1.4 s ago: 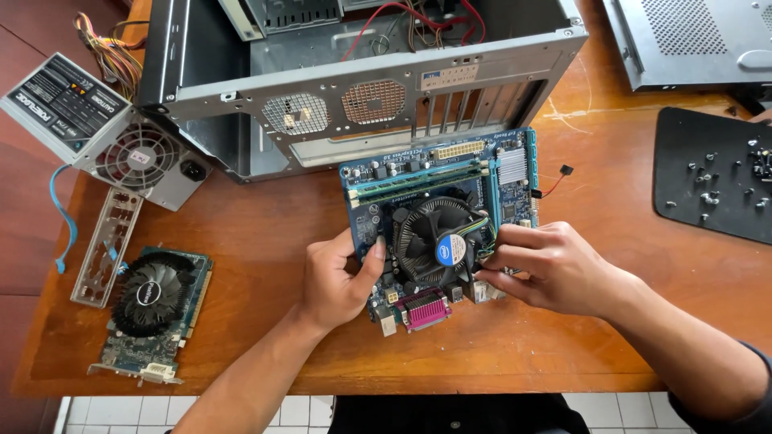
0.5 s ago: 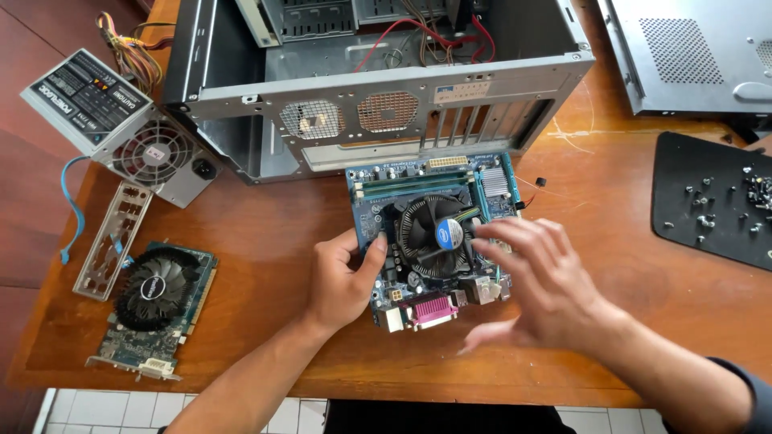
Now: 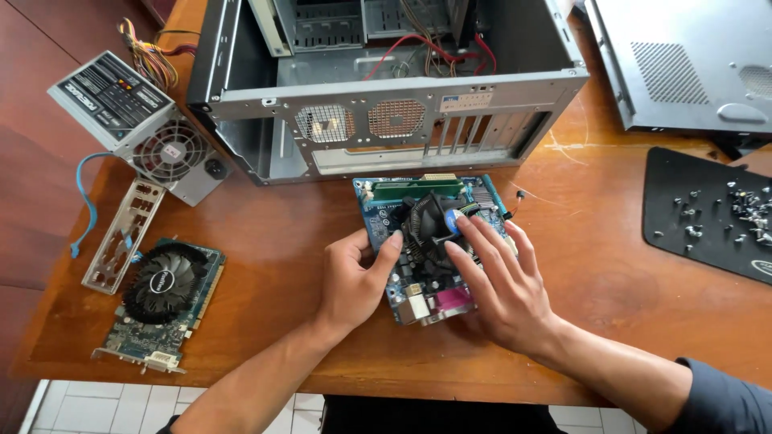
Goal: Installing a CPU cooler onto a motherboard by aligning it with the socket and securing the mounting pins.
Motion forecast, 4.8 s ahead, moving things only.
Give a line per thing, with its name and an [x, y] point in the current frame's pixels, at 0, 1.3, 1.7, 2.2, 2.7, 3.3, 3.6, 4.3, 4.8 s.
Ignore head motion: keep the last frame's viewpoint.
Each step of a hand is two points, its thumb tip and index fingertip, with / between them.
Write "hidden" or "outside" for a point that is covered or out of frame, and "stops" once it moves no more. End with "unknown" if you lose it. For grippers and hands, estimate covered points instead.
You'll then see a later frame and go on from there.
blue motherboard with CPU cooler: [438, 247] [472, 254] [471, 259] [494, 241] [511, 239] [516, 248] [516, 247] [504, 244] [500, 268]
left hand: [399, 230]/[385, 268] [428, 202]/[450, 215] [426, 202]/[447, 217] [448, 236]/[443, 248] [453, 250]/[447, 259] [457, 252]/[446, 257] [457, 249]/[450, 249] [456, 258]/[444, 222] [453, 275]/[440, 228]
right hand: [444, 303]/[451, 241] [513, 208]/[517, 214] [508, 210]/[509, 215] [549, 223]/[550, 207] [575, 235]/[571, 205] [579, 260]/[588, 230] [571, 253]/[579, 228] [566, 245]/[569, 216] [557, 291]/[565, 235]

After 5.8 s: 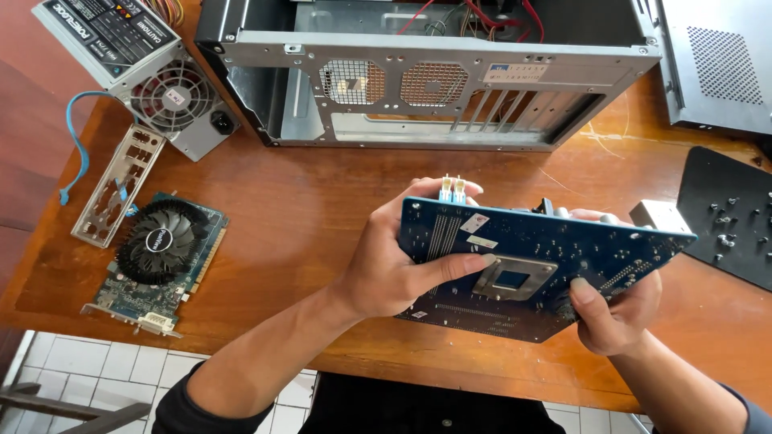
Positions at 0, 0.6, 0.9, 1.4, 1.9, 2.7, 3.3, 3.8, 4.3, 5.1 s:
blue motherboard with CPU cooler: [525, 265] [513, 261] [512, 257] [485, 235] [484, 237] [478, 237] [554, 318] [514, 261] [491, 207] [496, 211]
left hand: [482, 265]/[472, 201] [481, 255]/[471, 203] [483, 243]/[473, 195] [462, 207]/[447, 179] [463, 204]/[447, 188] [459, 200]/[442, 190] [474, 294]/[479, 254] [429, 208]/[453, 232] [445, 213]/[446, 217] [387, 170]/[458, 169]
right hand: [580, 285]/[583, 224] [577, 274]/[567, 235] [577, 264]/[570, 234] [517, 259]/[510, 253] [506, 255]/[503, 264] [508, 243]/[508, 263] [594, 313]/[574, 252] [585, 272]/[598, 254] [610, 235]/[616, 176] [503, 302]/[517, 189]

